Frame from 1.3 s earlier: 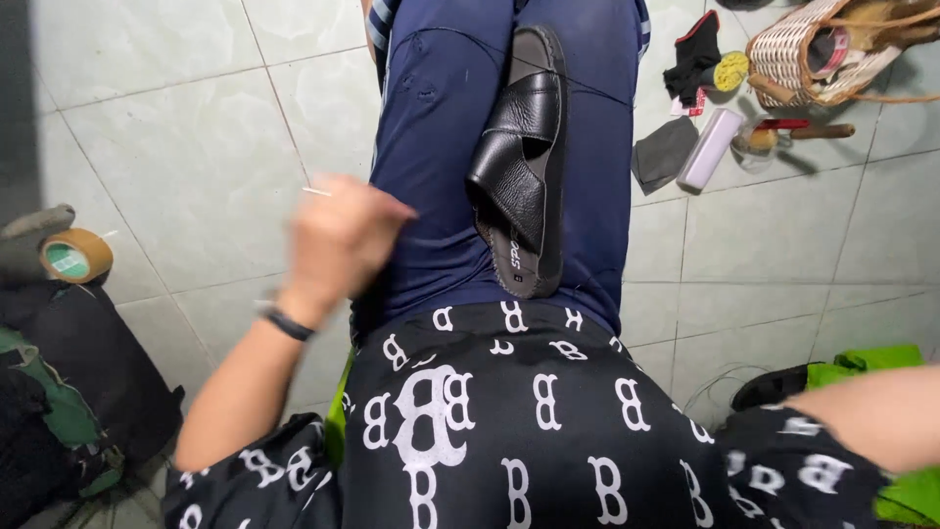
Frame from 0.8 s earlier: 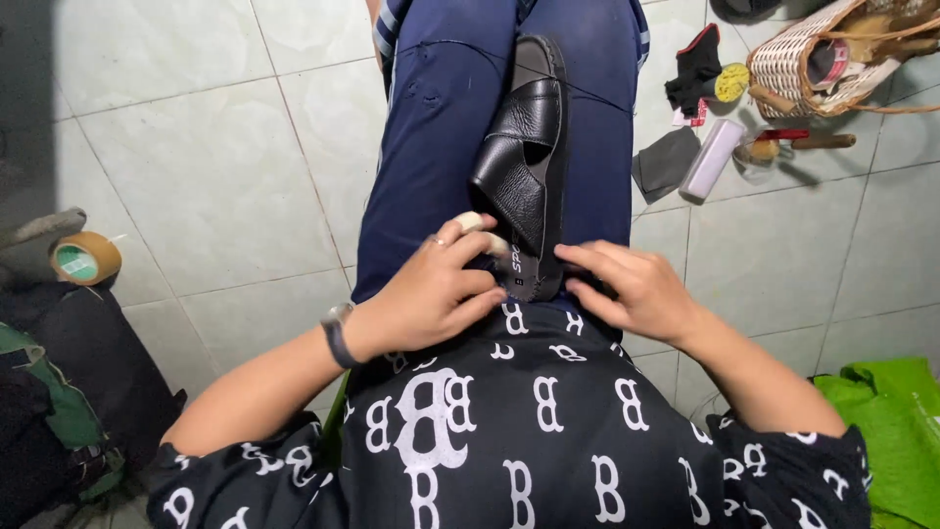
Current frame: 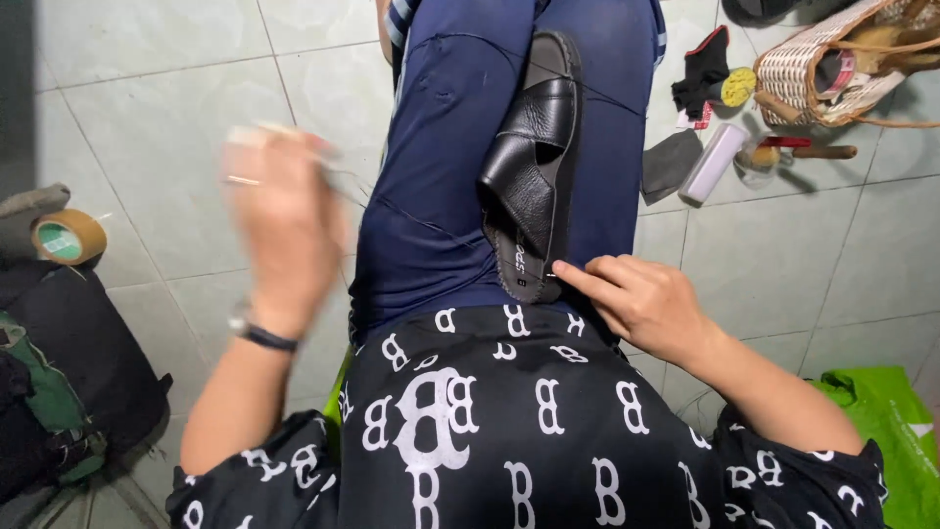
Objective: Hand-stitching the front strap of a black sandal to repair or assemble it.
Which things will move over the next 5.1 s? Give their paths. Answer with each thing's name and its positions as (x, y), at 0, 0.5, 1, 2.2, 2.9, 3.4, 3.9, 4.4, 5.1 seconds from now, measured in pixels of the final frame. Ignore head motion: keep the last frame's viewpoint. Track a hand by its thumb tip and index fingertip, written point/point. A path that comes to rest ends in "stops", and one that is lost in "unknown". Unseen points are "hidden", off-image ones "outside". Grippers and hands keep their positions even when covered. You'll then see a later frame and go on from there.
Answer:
black stitching thread: (411, 220) (408, 191) (312, 184) (432, 133) (440, 121) (661, 282) (658, 207) hidden hidden
small stitching awl: (566, 278) (552, 274) (546, 279) hidden (570, 300) (858, 322) (637, 284) hidden hidden
left hand: (351, 184)/(359, 167) (550, 289)/(539, 251) (115, 187)/(69, 145) (554, 289)/(549, 277) (510, 309)/(528, 250) (481, 257)/(477, 259) (507, 278)/(489, 269) (527, 285)/(516, 263) (525, 291)/(536, 294)
right hand: (590, 286)/(560, 267) (575, 282)/(556, 266) (563, 282)/(560, 273) (598, 314)/(565, 274) (568, 315)/(559, 299) (748, 312)/(744, 301) (615, 269)/(619, 232) (577, 265)/(551, 239) (567, 266)/(544, 240)

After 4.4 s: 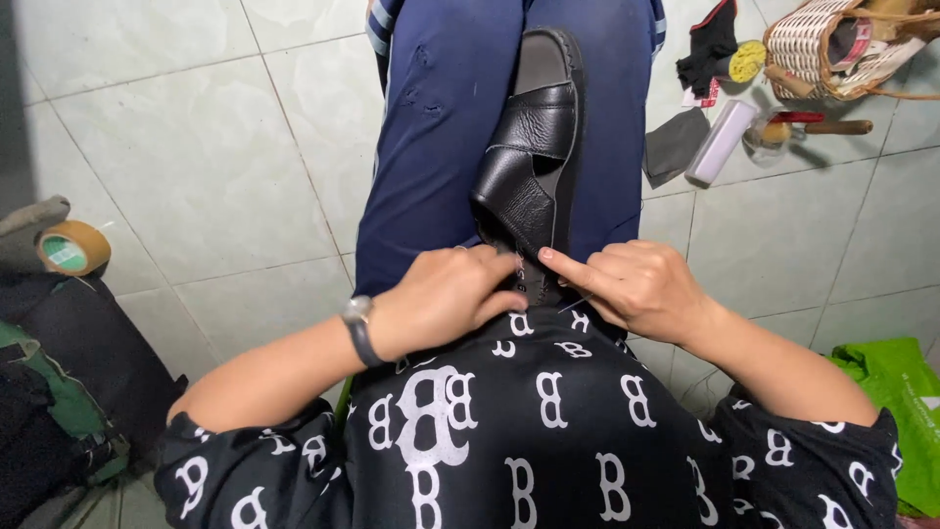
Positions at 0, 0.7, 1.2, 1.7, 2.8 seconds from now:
left hand: (522, 297)/(512, 273) (518, 312)/(530, 313) (511, 319)/(516, 341) (534, 305)/(547, 275) (553, 302)/(535, 262)
right hand: (573, 277)/(545, 251) (562, 277)/(538, 252) (571, 277)/(542, 252) (571, 293)/(548, 271) (585, 286)/(561, 270)

